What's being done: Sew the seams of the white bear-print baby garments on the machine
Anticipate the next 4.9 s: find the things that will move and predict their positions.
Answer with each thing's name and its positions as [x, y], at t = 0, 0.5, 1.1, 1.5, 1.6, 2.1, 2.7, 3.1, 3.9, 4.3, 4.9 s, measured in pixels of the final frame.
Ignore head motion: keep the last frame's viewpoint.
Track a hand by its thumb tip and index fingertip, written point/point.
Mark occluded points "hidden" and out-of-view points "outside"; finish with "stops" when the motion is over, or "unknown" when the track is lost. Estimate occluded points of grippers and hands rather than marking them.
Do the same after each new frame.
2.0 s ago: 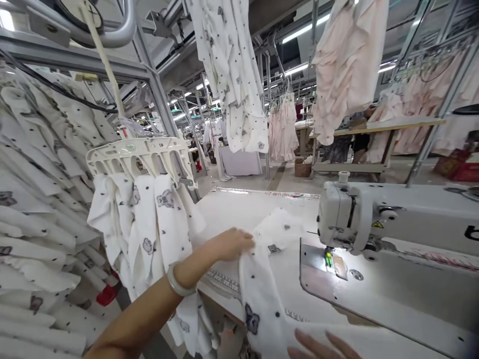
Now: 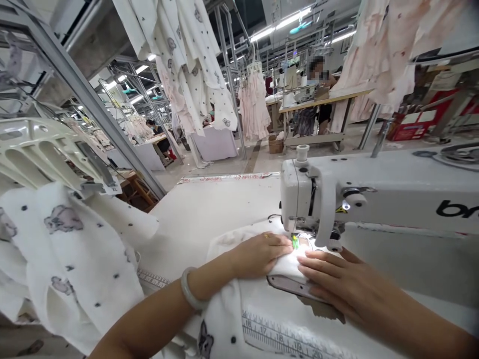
small white bear-print ruffled fabric piece: [228, 269] [228, 271] [231, 263] [229, 265] [229, 266] [228, 266] [229, 267] [227, 269] [237, 312] [251, 307] [252, 296]
left hand: [279, 254]/[294, 255] [278, 253]/[294, 253] [279, 250]/[291, 252] [287, 265]/[292, 263] [292, 268]/[293, 262] [285, 268]/[296, 269] [277, 252]/[292, 246] [282, 253]/[294, 248] [285, 301]/[281, 286] [291, 261]/[287, 253] [282, 266]/[297, 259]
right hand: [311, 288]/[298, 275] [315, 287]/[297, 269] [317, 280]/[305, 256] [317, 286]/[299, 262] [317, 288]/[300, 267] [316, 282]/[293, 267] [316, 277]/[301, 255] [318, 275]/[304, 257] [310, 288]/[298, 275] [301, 285]/[295, 252] [306, 277]/[297, 268]

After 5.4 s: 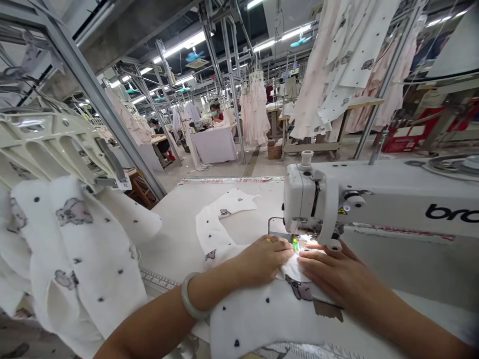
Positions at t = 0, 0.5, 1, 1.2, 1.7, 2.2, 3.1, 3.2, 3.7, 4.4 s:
small white bear-print ruffled fabric piece: [254, 292] [256, 290] [255, 286] [255, 286] [255, 284] [254, 273] [239, 273] [241, 291] [269, 305] [271, 306]
left hand: [283, 261]/[296, 258] [285, 259]/[297, 256] [285, 261]/[294, 269] [287, 260]/[294, 264] [286, 262]/[294, 262] [279, 251]/[291, 247] [201, 277]/[198, 281] [219, 343]/[209, 350] [280, 323]/[269, 274] [306, 323]/[307, 282]
right hand: [308, 271]/[298, 268] [311, 272]/[298, 268] [314, 272]/[298, 266] [314, 272]/[296, 261] [312, 280]/[298, 269] [315, 277]/[306, 266] outside/[269, 304] [297, 346]/[272, 301] [307, 292]/[295, 276] [312, 289]/[302, 282]

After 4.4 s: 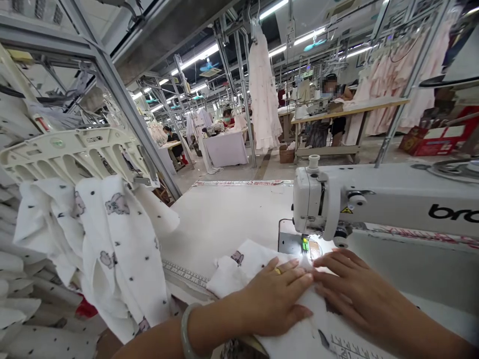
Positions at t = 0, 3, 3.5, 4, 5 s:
small white bear-print ruffled fabric piece: [281, 299] [288, 270] [288, 270] hidden hidden
large white bear-print garment body: [129, 254] [203, 270] [195, 267] [234, 276] [244, 264]
left hand: [314, 315]/[316, 279] [264, 253]/[274, 245] [246, 221]/[238, 219] [292, 239]/[287, 235] [309, 253]/[294, 245]

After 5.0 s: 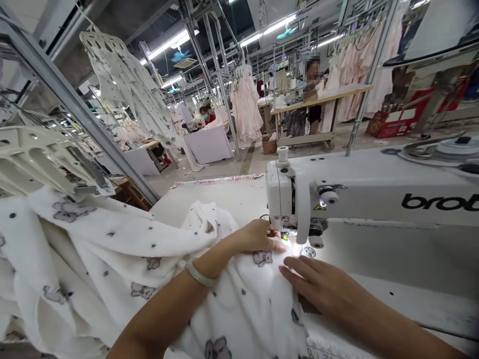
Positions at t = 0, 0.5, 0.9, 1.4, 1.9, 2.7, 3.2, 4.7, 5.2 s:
left hand: [288, 252]/[274, 244] [284, 251]/[278, 248] [287, 256]/[278, 256] [285, 254]/[277, 251] [278, 251]/[275, 251] [276, 239]/[275, 241] [285, 292]/[293, 274] [282, 295]/[290, 292] [291, 313]/[292, 271]
right hand: [304, 282]/[280, 274] [303, 273]/[286, 276] [305, 288]/[288, 285] [298, 280]/[286, 266] [296, 280]/[288, 271] [298, 270]/[288, 259] [300, 348]/[296, 333] [306, 313]/[308, 332] [305, 295]/[289, 293]

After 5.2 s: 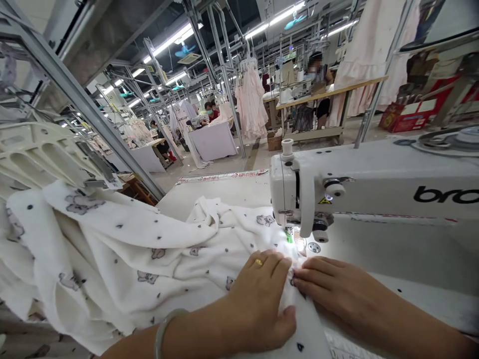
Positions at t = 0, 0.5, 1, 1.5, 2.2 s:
left hand: [294, 306]/[296, 265] [272, 239]/[276, 240] [284, 254]/[285, 262] [288, 268]/[296, 264] [285, 276]/[297, 269]
right hand: [308, 289]/[292, 287] [301, 267]/[294, 259] [301, 267]/[295, 269] [307, 286]/[311, 299] [312, 288]/[314, 301]

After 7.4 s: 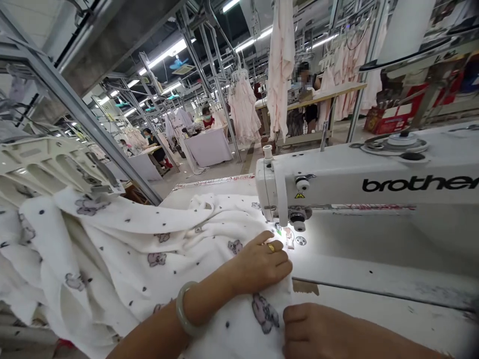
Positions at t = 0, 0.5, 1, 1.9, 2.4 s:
large white bear-print garment body: [195, 264] [198, 262] [198, 259] [198, 256] [200, 254]
left hand: [282, 259]/[279, 269] [287, 263]/[287, 251] [274, 255]/[285, 244] [279, 256]/[284, 255] [280, 255]/[287, 251]

